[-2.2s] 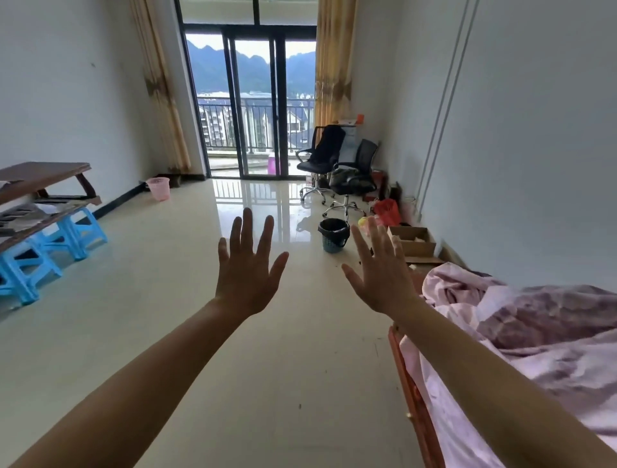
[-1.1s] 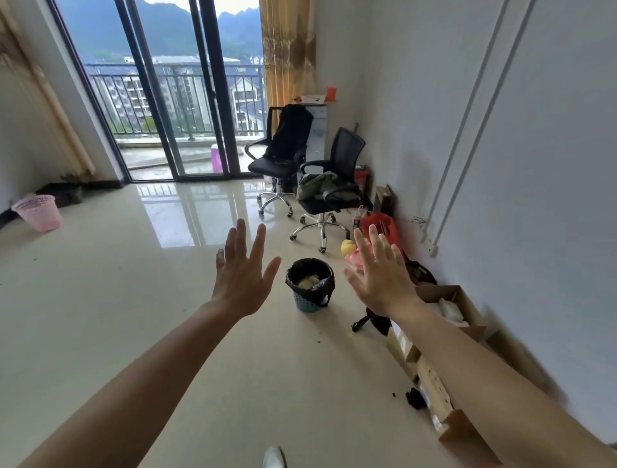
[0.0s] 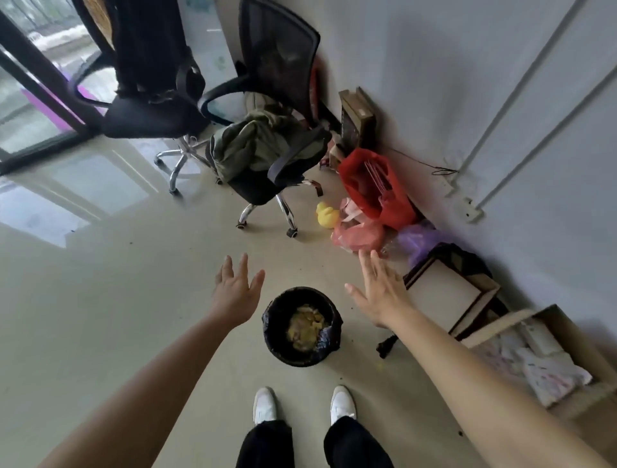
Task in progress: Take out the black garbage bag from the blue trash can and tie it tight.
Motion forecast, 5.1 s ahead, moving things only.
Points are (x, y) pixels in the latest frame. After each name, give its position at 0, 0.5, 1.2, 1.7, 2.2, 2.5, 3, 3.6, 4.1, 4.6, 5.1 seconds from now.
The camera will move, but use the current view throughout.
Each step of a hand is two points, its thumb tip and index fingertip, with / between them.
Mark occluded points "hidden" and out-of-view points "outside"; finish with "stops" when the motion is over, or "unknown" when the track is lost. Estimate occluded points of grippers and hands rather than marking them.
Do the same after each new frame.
black garbage bag with food scraps: (303, 326) (303, 326) (302, 318) (307, 316) (297, 307) (293, 305) (232, 316) (57, 388) (150, 391) (193, 374) (211, 365)
left hand: (260, 271)/(242, 252) (268, 295)/(260, 297) (272, 300)/(273, 304) (297, 309)/(294, 315) (278, 290)/(278, 295) (258, 282)/(259, 287) (156, 266)/(167, 277) outside/(19, 314) (105, 363)/(107, 356) (172, 348)/(169, 342) (194, 315)/(192, 310)
right hand: (348, 281)/(366, 246) (323, 311)/(348, 305) (330, 328)/(333, 333) (334, 325)/(326, 337) (325, 314)/(327, 321) (318, 299)/(322, 296) (278, 291)/(285, 263) (137, 334)/(148, 308) (202, 367)/(205, 348) (215, 357)/(246, 344) (216, 368)/(259, 353)

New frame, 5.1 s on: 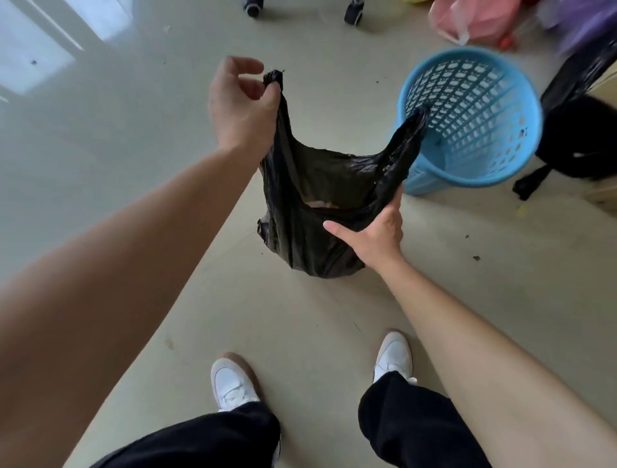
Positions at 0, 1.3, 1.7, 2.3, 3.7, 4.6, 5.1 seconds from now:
black garbage bag with food scraps: (323, 212) (313, 203) (298, 188) (298, 201) (294, 207) stops
left hand: (269, 86)/(261, 69) (289, 123)/(291, 128) (262, 102)/(276, 109) (294, 135)/(285, 152) (288, 134)/(284, 141) (290, 140)/(270, 146) (275, 152)/(262, 148)
right hand: (326, 221)/(400, 184) (351, 128)/(346, 145) (329, 131)/(335, 152) (312, 154)/(325, 158) (312, 160)/(310, 162) (305, 163)/(304, 163) (307, 154)/(299, 154)

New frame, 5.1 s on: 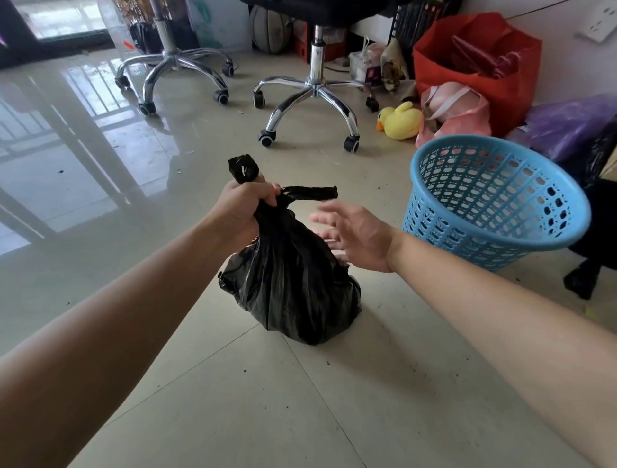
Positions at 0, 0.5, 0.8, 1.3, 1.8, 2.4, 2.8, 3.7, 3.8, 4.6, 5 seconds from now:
black garbage bag with food scraps: (294, 280) (307, 257) (304, 265) (302, 289) (301, 287) (299, 272) (317, 288) (308, 293) (307, 293) (320, 283) (301, 268)
left hand: (274, 209)/(258, 197) (249, 162)/(266, 173) (204, 214)/(206, 218) (248, 209)/(253, 255) (285, 244)/(282, 236) (277, 204)/(280, 224) (287, 232)/(282, 234) (303, 237)/(309, 244) (295, 229)/(305, 236) (285, 212)/(292, 230) (294, 236)/(284, 235)
right hand: (315, 208)/(304, 223) (358, 173)/(336, 169) (397, 217)/(392, 210) (326, 231)/(367, 232) (321, 242)/(330, 235) (334, 224)/(327, 237) (346, 230)/(347, 243) (311, 251)/(305, 246) (307, 253)/(304, 249) (359, 194)/(352, 200) (340, 204)/(339, 214)

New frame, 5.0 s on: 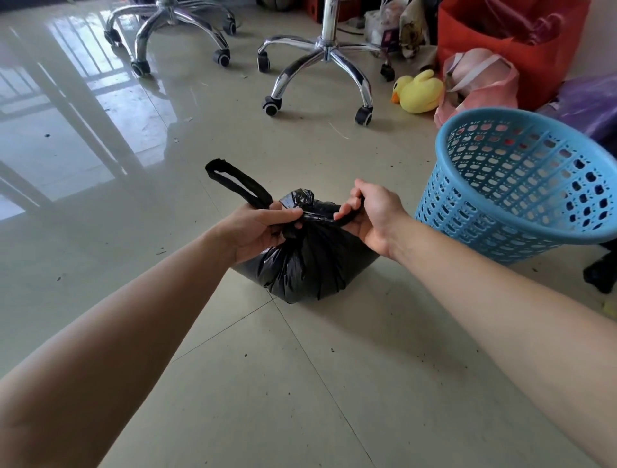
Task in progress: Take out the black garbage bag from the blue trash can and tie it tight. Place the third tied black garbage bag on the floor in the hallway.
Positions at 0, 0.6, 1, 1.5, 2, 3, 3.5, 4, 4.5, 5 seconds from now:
black garbage bag with food scraps: (308, 253) (309, 273) (316, 278) (314, 272) (300, 277) (308, 276) (318, 273) outside hidden hidden
left hand: (301, 217)/(291, 216) (297, 244)/(279, 223) (282, 219)/(274, 219) (301, 209)/(298, 208) (290, 227)/(281, 209) (273, 224)/(272, 236) (275, 221)/(282, 236) outside unknown
right hand: (355, 183)/(353, 194) (316, 249)/(303, 229) (314, 238)/(313, 230) (310, 250)/(312, 240) (331, 226)/(331, 221) (355, 230)/(352, 224) (355, 229)/(354, 224) unknown

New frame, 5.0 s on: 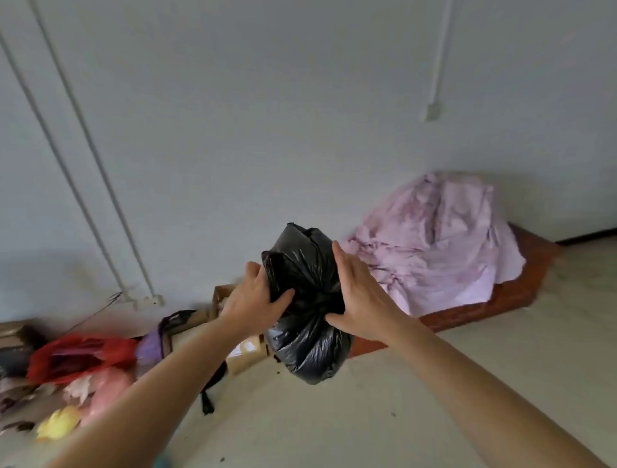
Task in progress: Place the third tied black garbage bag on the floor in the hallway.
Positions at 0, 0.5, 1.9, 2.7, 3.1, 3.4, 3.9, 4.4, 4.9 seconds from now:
black garbage bag with food scraps: (307, 304) (607, 317) outside outside outside outside outside outside outside
left hand: (294, 289)/(280, 268) (594, 295)/(574, 272) outside outside outside outside outside outside outside
right hand: (327, 313)/(338, 241) outside outside outside outside outside outside outside outside

